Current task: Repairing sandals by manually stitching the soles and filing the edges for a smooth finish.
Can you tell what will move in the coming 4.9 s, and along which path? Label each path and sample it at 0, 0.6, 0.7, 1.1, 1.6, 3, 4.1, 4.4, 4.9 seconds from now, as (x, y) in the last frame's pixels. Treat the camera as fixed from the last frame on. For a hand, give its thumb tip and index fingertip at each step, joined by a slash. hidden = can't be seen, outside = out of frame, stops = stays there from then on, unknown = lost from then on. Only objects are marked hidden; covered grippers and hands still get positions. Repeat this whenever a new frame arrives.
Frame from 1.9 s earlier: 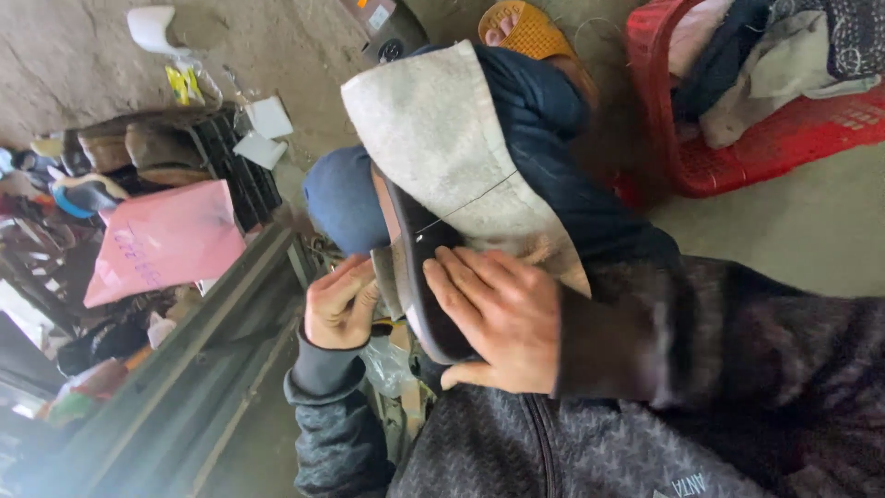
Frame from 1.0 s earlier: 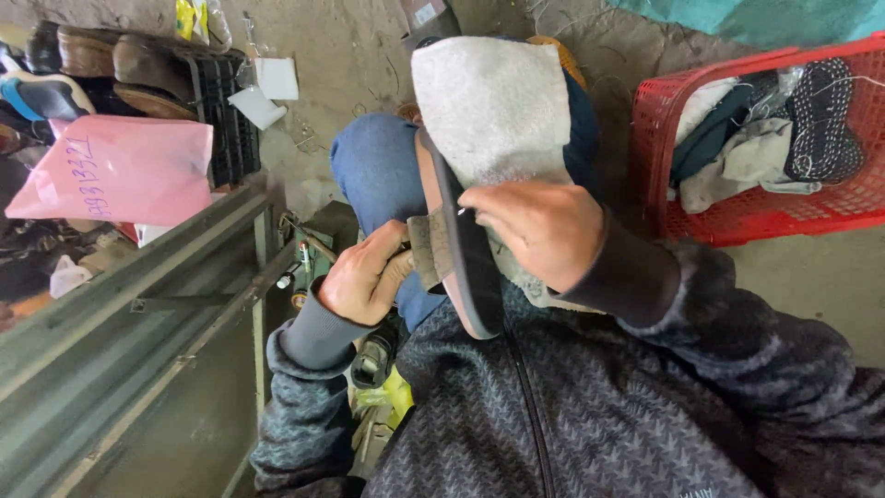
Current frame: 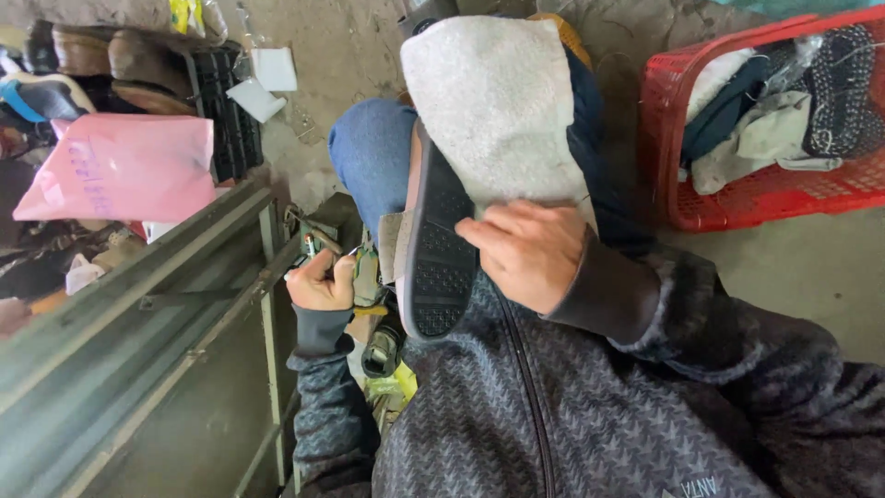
brown slide sandal with black sole: (431, 235) (443, 240) (443, 240) (450, 232) (575, 153) (551, 164) (408, 216) (422, 217) (474, 200)
stitching awl: (339, 260) (374, 259) (374, 256) (372, 262) (429, 227) (354, 248) (323, 304) (402, 329) (420, 334)
dark stitching thread: (445, 228) (474, 250) (464, 256) (454, 237) (441, 214) (390, 250) (312, 313) (441, 288) (518, 244)
left hand: (350, 257)/(334, 284) (390, 254)/(368, 285) (392, 253)/(361, 283) (387, 257)/(372, 280) (435, 227)/(425, 248) (391, 237)/(383, 243) (348, 297)/(337, 259) (453, 321)/(385, 269) (431, 317)/(432, 288)
right hand: (478, 239)/(458, 229) (550, 274)/(522, 299) (553, 317)/(536, 340) (475, 297)/(483, 211) (648, 153)/(640, 143) (624, 204)/(622, 157) (378, 322)/(361, 308) (466, 328)/(450, 293) (560, 225)/(559, 207)

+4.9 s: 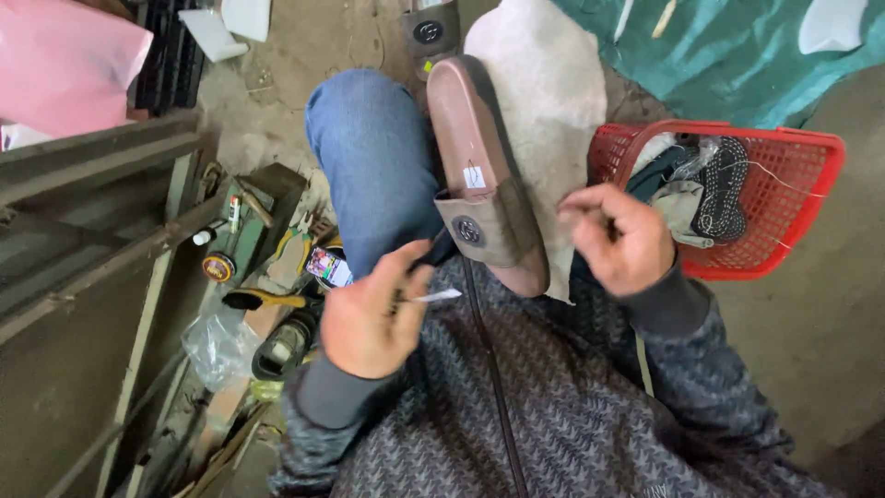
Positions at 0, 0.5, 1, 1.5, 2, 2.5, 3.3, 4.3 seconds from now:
brown slide sandal with black sole: (484, 180) (473, 189) (468, 198) (514, 188) (561, 179) (552, 184) (573, 176) (572, 178)
stitching awl: (408, 299) (272, 316) (301, 286) (327, 259) (541, 195) (548, 204) (572, 180) (576, 162)
dark stitching thread: (560, 210) (379, 238) (655, 222) (416, 179) hidden hidden hidden hidden
left hand: (423, 282)/(430, 253) (322, 292)/(329, 299) (342, 268)/(346, 294) (333, 257)/(327, 221) (503, 229)/(532, 206) (543, 235)/(579, 181) (550, 200)/(573, 175) (558, 191)/(575, 159)
right hand: (563, 219)/(561, 205) (488, 270)/(517, 272) (845, 166)/(833, 235) (540, 257)/(561, 211) (652, 184)/(615, 183) (629, 186)/(625, 159) (668, 152)/(630, 124) (663, 144)/(624, 140)

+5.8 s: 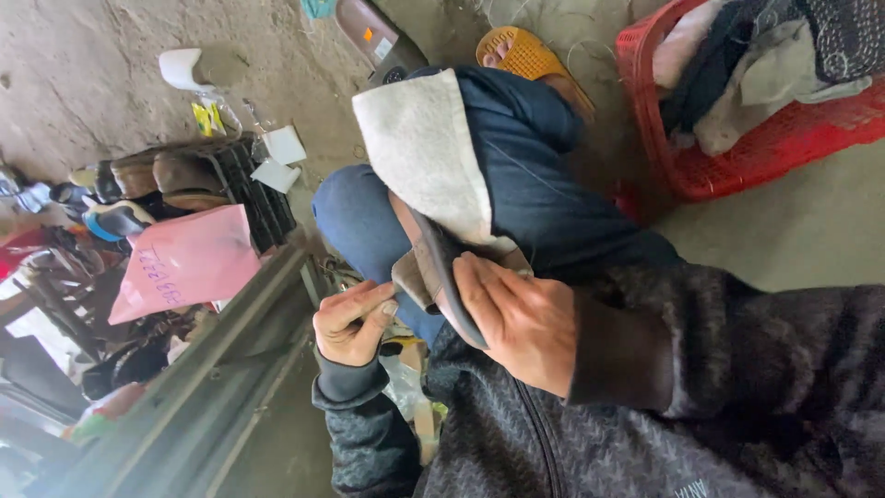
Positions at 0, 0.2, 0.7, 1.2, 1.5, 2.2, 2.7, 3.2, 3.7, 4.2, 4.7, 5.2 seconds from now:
brown slide sandal with black sole: (433, 270) (434, 266) (441, 262) (440, 258) (437, 261) (404, 288) (404, 290) (432, 276) (436, 273) (427, 272) stops
stitching awl: (371, 310) (370, 301) (385, 302) (395, 299) (396, 295) (352, 307) (353, 317) (404, 310) (407, 310) (407, 310) (399, 314) (396, 314)
left hand: (393, 305)/(392, 286) (396, 291)/(399, 276) (412, 291)/(413, 273) (415, 283)/(415, 267) (415, 282)/(418, 269) (365, 302)/(375, 294) (356, 312)/(367, 297) (406, 319)/(410, 299) (411, 317)/(401, 325) (414, 322)/(414, 307) (420, 319)/(399, 312) (411, 316)/(403, 297)
right hand: (452, 317)/(455, 265) (467, 311)/(453, 265) (478, 301)/(461, 257) (477, 293)/(459, 253) (471, 301)/(453, 258) (395, 393)/(407, 324) (428, 274)/(397, 248) (474, 278)/(464, 275) (457, 272)/(435, 267) (476, 283)/(417, 264) (499, 247)/(414, 285) (479, 258)/(408, 283)

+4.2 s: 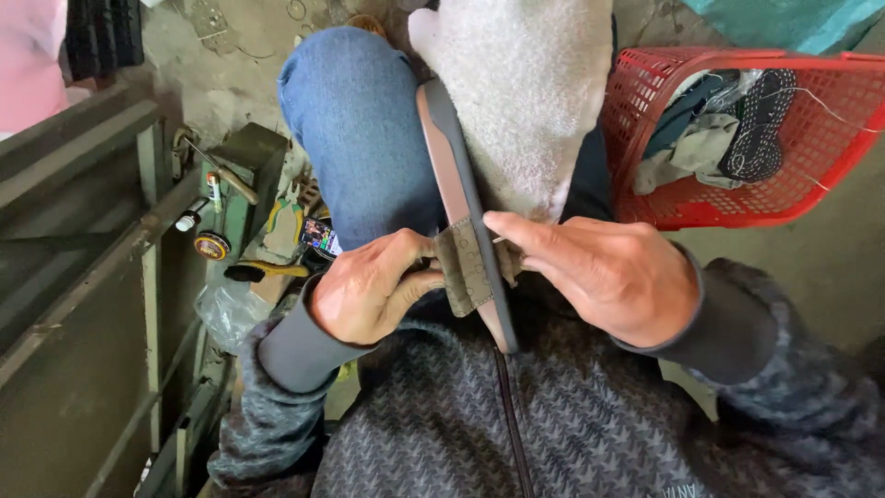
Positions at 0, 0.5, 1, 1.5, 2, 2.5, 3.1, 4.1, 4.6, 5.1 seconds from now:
brown slide sandal with black sole: (465, 224) (458, 222) (463, 221) (457, 223) (468, 228) (447, 250) (546, 204) (583, 177) (582, 209) (565, 204)
stitching awl: (426, 263) (412, 265) (414, 265) (326, 273) (339, 262) (343, 262) (373, 262) (533, 201) (547, 219) (578, 222)
left hand: (438, 282)/(432, 260) (446, 279)/(406, 260) (446, 274)/(421, 245) (356, 271)/(313, 279) (379, 273)/(330, 268) (377, 270)/(341, 267) (402, 238)/(405, 230) (550, 208)/(546, 196) (536, 221)/(545, 211) (549, 227)/(565, 210)
right hand: (533, 258)/(502, 219) (565, 226)/(445, 235) (547, 232)/(446, 231) (517, 232)/(445, 236) (547, 287)/(511, 282) (426, 266)/(414, 217) (649, 270)/(657, 212) (704, 157)/(702, 118) (582, 283)/(733, 191) (584, 244)/(669, 153)

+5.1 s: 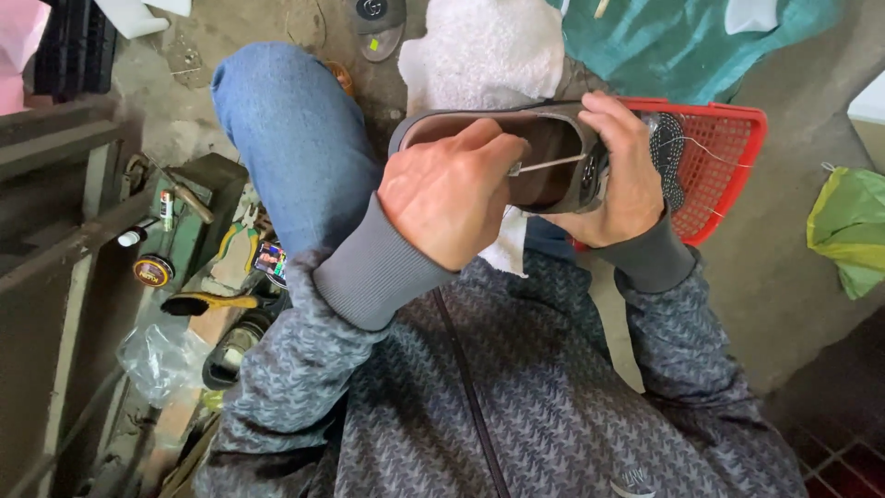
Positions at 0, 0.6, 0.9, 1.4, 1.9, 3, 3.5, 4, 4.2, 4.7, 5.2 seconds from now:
brown slide sandal with black sole: (512, 159) (522, 175) (525, 184) (522, 183) (525, 176) (425, 175) (407, 180) (486, 156) (516, 144) (510, 152) (508, 153)
stitching awl: (523, 169) (508, 155) (506, 160) (506, 173) (417, 173) (288, 217) (293, 213) (298, 209) (422, 191) (505, 165) (529, 199)
dark stitching thread: hidden hidden hidden hidden (521, 163) (339, 169) (324, 167) (409, 151) (444, 144) (532, 128) (532, 128)
left hand: (500, 174)/(511, 160) (490, 155)/(472, 165) (513, 173)/(472, 170) (499, 181)/(484, 187) (488, 182)/(475, 192) (263, 154)/(276, 161) (260, 153)/(267, 160) (304, 230)/(283, 173) (394, 234)/(404, 183) (494, 190)/(511, 154) (528, 238)/(530, 192)
right hand: (530, 207)/(587, 115) (523, 205)/(579, 132) (525, 233)/(576, 137) (525, 224)/(588, 137) (522, 219)/(592, 129) (498, 175)/(465, 166) (579, 226)/(611, 147) (573, 167)/(547, 121) (627, 121)/(597, 105) (613, 117)/(589, 96) (580, 138)/(600, 89)

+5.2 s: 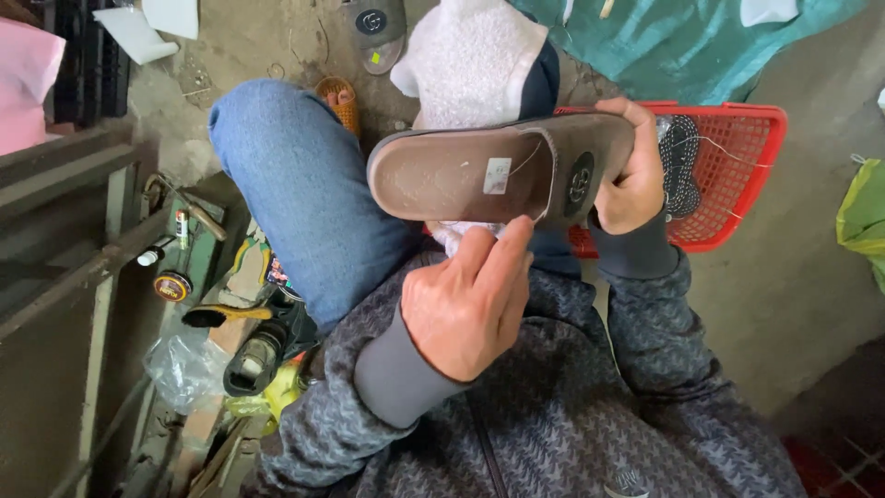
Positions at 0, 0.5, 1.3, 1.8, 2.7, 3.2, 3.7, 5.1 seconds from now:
brown slide sandal with black sole: (509, 172) (509, 161) (531, 152) (537, 148) (474, 217) (462, 214) (464, 215) (395, 241)
stitching awl: (526, 228) (515, 201) (522, 136) (528, 128) (358, 250) (351, 227) (361, 231) (344, 247)
dark stitching thread: (526, 160) hidden hidden hidden hidden hidden hidden (470, 230)
left hand: (527, 267)/(526, 222) (498, 234)/(510, 204) (507, 160)/(517, 135) (499, 164)/(502, 152) (385, 250)/(391, 225) (378, 236)/(386, 219) (387, 242)/(388, 221) (360, 240)/(365, 240)
right hand: (581, 157)/(602, 105) (582, 139)/(584, 97) (590, 139)/(591, 85) (591, 133)/(586, 88) (503, 256)/(512, 211) (486, 262)/(492, 217) (479, 257)/(489, 214) (471, 240)/(479, 247)

